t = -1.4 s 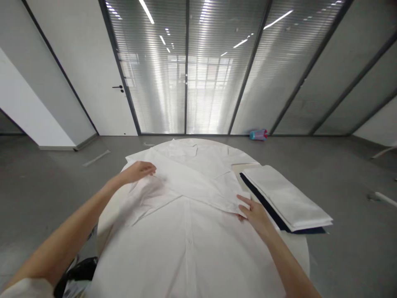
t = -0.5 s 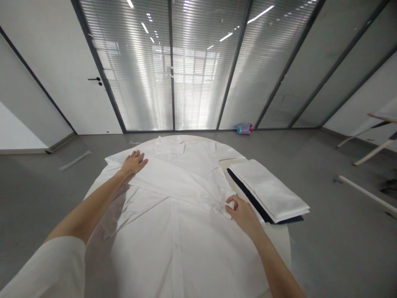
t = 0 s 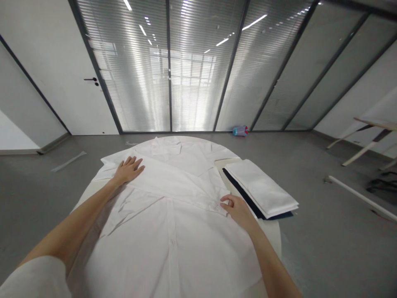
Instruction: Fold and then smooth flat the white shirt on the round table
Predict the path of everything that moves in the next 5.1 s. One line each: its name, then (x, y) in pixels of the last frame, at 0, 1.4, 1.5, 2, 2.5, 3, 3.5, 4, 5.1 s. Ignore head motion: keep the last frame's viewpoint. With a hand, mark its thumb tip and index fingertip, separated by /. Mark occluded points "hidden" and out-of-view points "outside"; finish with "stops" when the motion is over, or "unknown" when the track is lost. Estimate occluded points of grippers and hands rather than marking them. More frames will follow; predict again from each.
white long-sleeved shirt: (170, 205) (170, 205) (171, 203) (172, 207) (171, 218) (169, 230) (169, 223) (167, 223) (175, 210)
left hand: (143, 167)/(141, 159) (144, 162)/(140, 155) (143, 162)/(140, 155) (137, 248)/(145, 222) outside/(77, 272) outside outside outside/(70, 290) (217, 257)/(212, 255)
right hand: (223, 204)/(221, 203) (205, 197)/(210, 183) unknown

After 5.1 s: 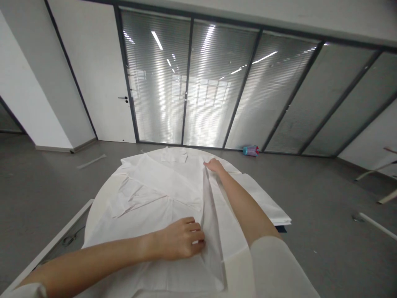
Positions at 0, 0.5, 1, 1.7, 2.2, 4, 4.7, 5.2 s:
white long-sleeved shirt: (174, 207) (167, 206) (158, 207) (163, 211) (160, 208) (164, 211) (157, 214) (153, 215)
left hand: (203, 246)/(199, 245) (177, 251)/(177, 249) (156, 268)/(161, 260) unknown
right hand: (204, 163)/(208, 165) (193, 159)/(197, 158) (175, 163)/(177, 164) (174, 162)/(177, 157) (173, 162)/(177, 157) (171, 160)/(175, 153) (131, 168)/(135, 167) (141, 162)/(142, 161)

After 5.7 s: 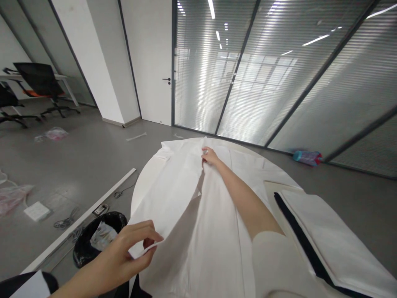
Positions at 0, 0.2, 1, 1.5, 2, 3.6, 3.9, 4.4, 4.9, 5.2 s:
white long-sleeved shirt: (195, 209) (195, 210) (196, 207) (197, 207) (197, 206) (197, 205) (199, 201) (199, 201) (199, 203) (199, 207)
left hand: (152, 247)/(161, 247) (164, 263)/(172, 263) (176, 271)/(185, 269) (197, 278)/(196, 279) (207, 283)/(201, 282) unknown
right hand: (203, 157)/(202, 150) (204, 161)/(204, 156) (202, 152)/(205, 153) (207, 151)/(207, 151) (208, 152)/(209, 153) (198, 149)/(201, 146) (193, 152)/(199, 148) (194, 149)/(204, 145) (205, 151)/(207, 147) (209, 175)/(210, 166)

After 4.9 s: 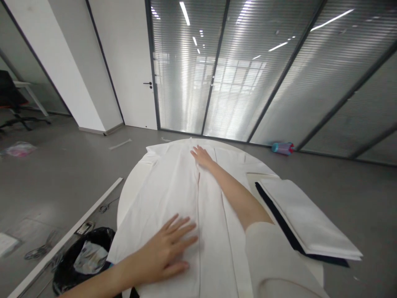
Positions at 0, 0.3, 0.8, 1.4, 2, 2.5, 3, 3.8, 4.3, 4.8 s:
white long-sleeved shirt: (189, 203) (190, 207) (191, 213) (193, 217) (201, 225) (197, 192) stops
left hand: (188, 272)/(201, 243) (175, 276)/(188, 248) (138, 277)/(159, 280) (139, 290)/(156, 297) (142, 282)/(156, 279) (178, 190)/(172, 189) (175, 200)/(171, 180) (187, 161)/(184, 159) (185, 144)/(182, 146) (188, 141)/(188, 143)
right hand: (191, 152)/(193, 148) (197, 174)/(196, 165) (229, 256)/(220, 251) outside outside (226, 192)/(225, 193) (226, 209)/(225, 197) (212, 171)/(212, 169) (208, 146)/(210, 143) (209, 148)/(211, 148)

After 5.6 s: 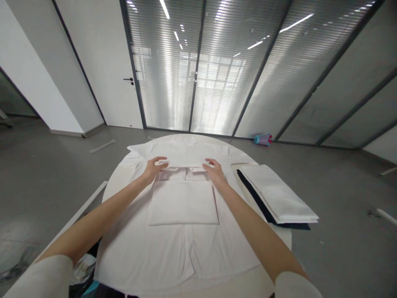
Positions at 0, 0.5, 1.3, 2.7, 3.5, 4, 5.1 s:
left hand: (170, 164)/(168, 160) (170, 171)/(170, 163) (174, 162)/(174, 154) (171, 175)/(169, 159) (180, 167)/(178, 160) (154, 214)/(155, 199) (153, 227)/(157, 219)
right hand: (202, 165)/(204, 162) (201, 172)/(202, 168) (196, 158)/(196, 156) (198, 166)/(198, 161) (198, 164)/(201, 157) (216, 210)/(214, 199) (217, 220)/(212, 211)

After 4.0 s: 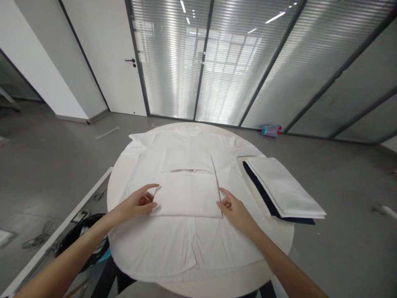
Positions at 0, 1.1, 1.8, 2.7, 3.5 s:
left hand: (158, 203)/(159, 188) (157, 214)/(161, 207) (180, 205)/(189, 185) (155, 213)/(167, 209) (154, 203)/(165, 207)
right hand: (219, 202)/(217, 191) (220, 211)/(215, 202) (197, 202)/(197, 183) (219, 208)/(214, 211) (217, 196)/(207, 185)

